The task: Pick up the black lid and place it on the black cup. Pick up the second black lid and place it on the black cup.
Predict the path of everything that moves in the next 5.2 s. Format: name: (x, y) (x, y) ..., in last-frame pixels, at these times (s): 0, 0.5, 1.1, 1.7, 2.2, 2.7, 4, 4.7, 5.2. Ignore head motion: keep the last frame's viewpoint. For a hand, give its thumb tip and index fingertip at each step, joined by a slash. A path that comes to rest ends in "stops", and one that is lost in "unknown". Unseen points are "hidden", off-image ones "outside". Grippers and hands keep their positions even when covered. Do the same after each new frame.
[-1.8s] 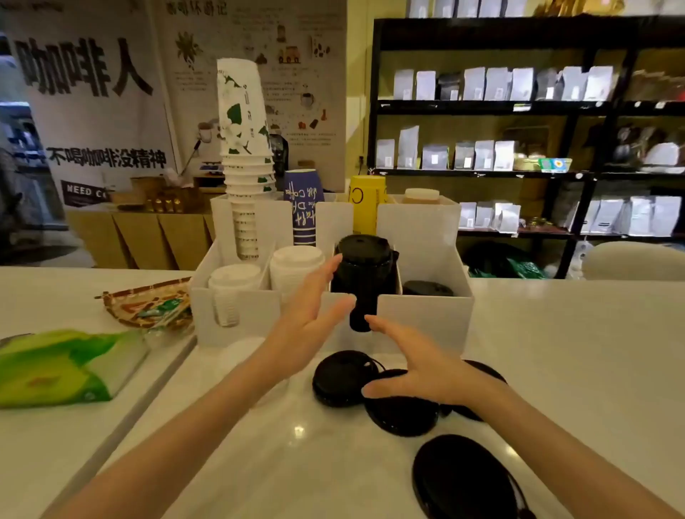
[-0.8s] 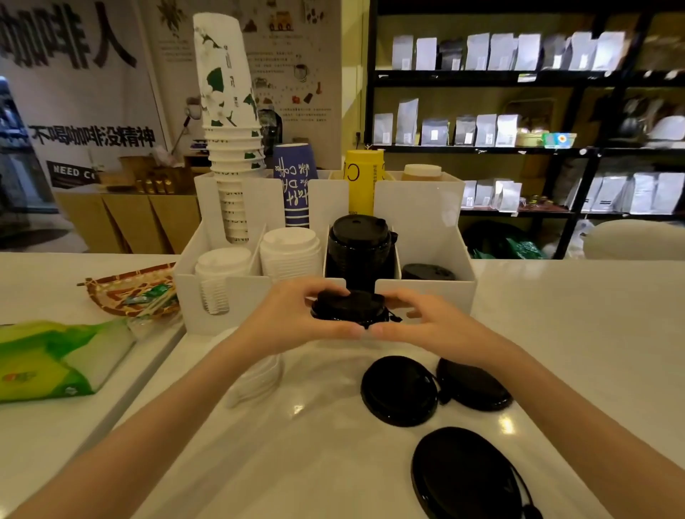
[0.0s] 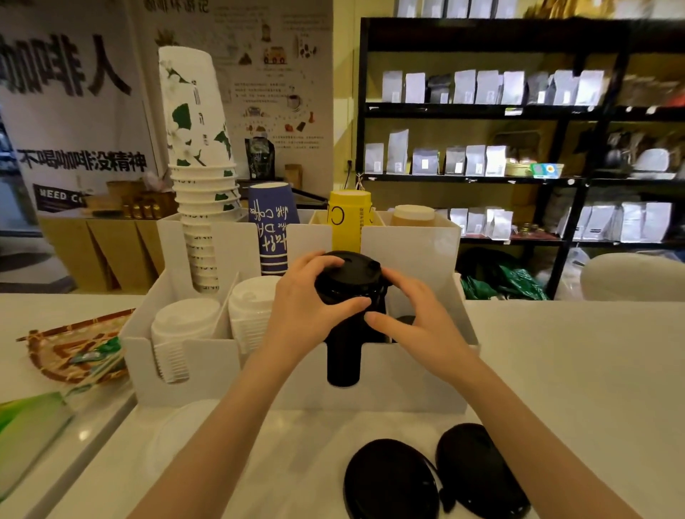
black cup lid: (391, 483) (391, 483) (391, 483) (391, 483) (388, 485) (382, 396) (345, 273) (350, 277) (342, 270)
left hand: (368, 299)/(346, 258) (367, 306)/(344, 268) (366, 307)/(343, 269) (390, 365)/(368, 294) outside/(404, 448) (396, 460)/(395, 359) (363, 295)/(348, 256) (359, 302)/(346, 261) (382, 317)/(378, 280)
right hand: (365, 310)/(376, 260) (355, 326)/(363, 266) (370, 321)/(382, 261) (406, 510)/(398, 428) (407, 518)/(403, 450) (406, 436)/(392, 374) (376, 282)/(378, 257) (361, 321)/(372, 264) (464, 405)/(472, 341)

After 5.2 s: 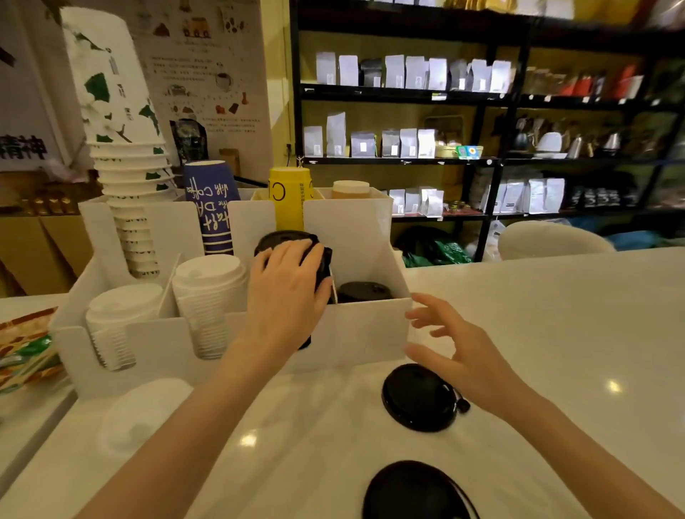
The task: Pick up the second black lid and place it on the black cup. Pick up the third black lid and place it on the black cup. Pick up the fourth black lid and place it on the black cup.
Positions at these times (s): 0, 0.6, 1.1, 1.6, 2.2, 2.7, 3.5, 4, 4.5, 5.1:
black cup lid: (420, 397) (420, 394) (411, 379) (364, 276) (297, 229) (291, 238) (291, 241) (296, 244) (291, 249) (291, 249)
black cup lid: (415, 499) (415, 499) (415, 499) (415, 499) (415, 499) (415, 499) (415, 499) (415, 499) (415, 499) outside
left hand: (326, 280)/(320, 248) (437, 416)/(421, 347) (417, 405)/(414, 348) (363, 302)/(363, 250) (302, 247)/(288, 211) (295, 257)/(284, 224) (304, 252)/(282, 218) (304, 259)/(284, 226) (307, 277)/(272, 233) outside/(419, 442)
right hand: (399, 342)/(404, 291) (430, 416)/(424, 372) (417, 401)/(414, 350) (385, 299)/(377, 239) (316, 244)/(321, 212) (312, 254)/(316, 222) (306, 263)/(311, 223) (306, 282)/(314, 225) (382, 400)/(369, 343) outside/(419, 466)

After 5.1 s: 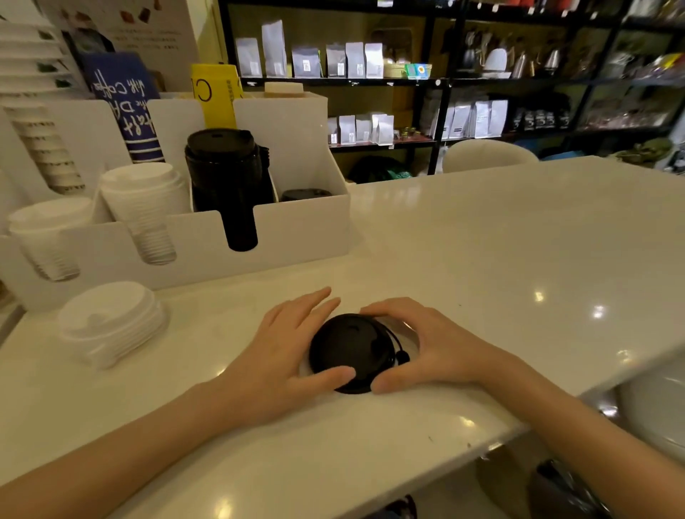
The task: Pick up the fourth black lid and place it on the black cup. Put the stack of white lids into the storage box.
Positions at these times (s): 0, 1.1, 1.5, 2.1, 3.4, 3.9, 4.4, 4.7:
black cup lid: (352, 352) (265, 149) (223, 118) (222, 142) stops
stack of white lids: (110, 320) (110, 320) (110, 320) (110, 320) (110, 320) (106, 315) (108, 316) (70, 280)
left hand: (357, 377)/(351, 293) (270, 171)/(273, 122) (240, 135)/(223, 96) (240, 151)/(217, 117) (199, 162)/(194, 112) (60, 229)/(75, 214) (131, 357)/(87, 286) (90, 320)/(52, 253)
right hand: (366, 387)/(353, 313) (281, 168)/(270, 119) (250, 128)/(252, 96) (251, 145)/(248, 123) (180, 156)/(194, 109) (105, 335)/(100, 280) (115, 354)/(108, 282) (85, 318)/(79, 245)

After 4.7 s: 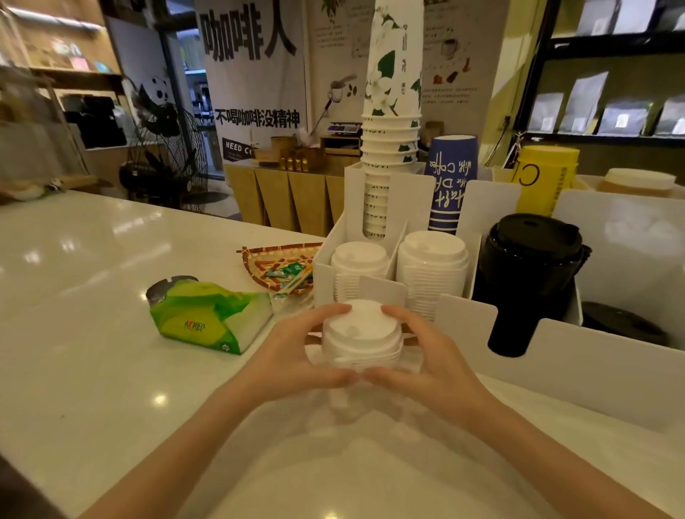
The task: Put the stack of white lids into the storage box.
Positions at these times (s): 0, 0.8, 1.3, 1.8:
stack of white lids: (362, 335) (362, 241) (361, 248) (361, 249)
left hand: (361, 378)/(356, 301) (363, 261)/(348, 218) (356, 266)/(349, 229) (355, 274)/(348, 233)
right hand: (359, 375)/(375, 304) (380, 225)/(373, 221) (380, 231)/(387, 247) (373, 246)/(376, 236)

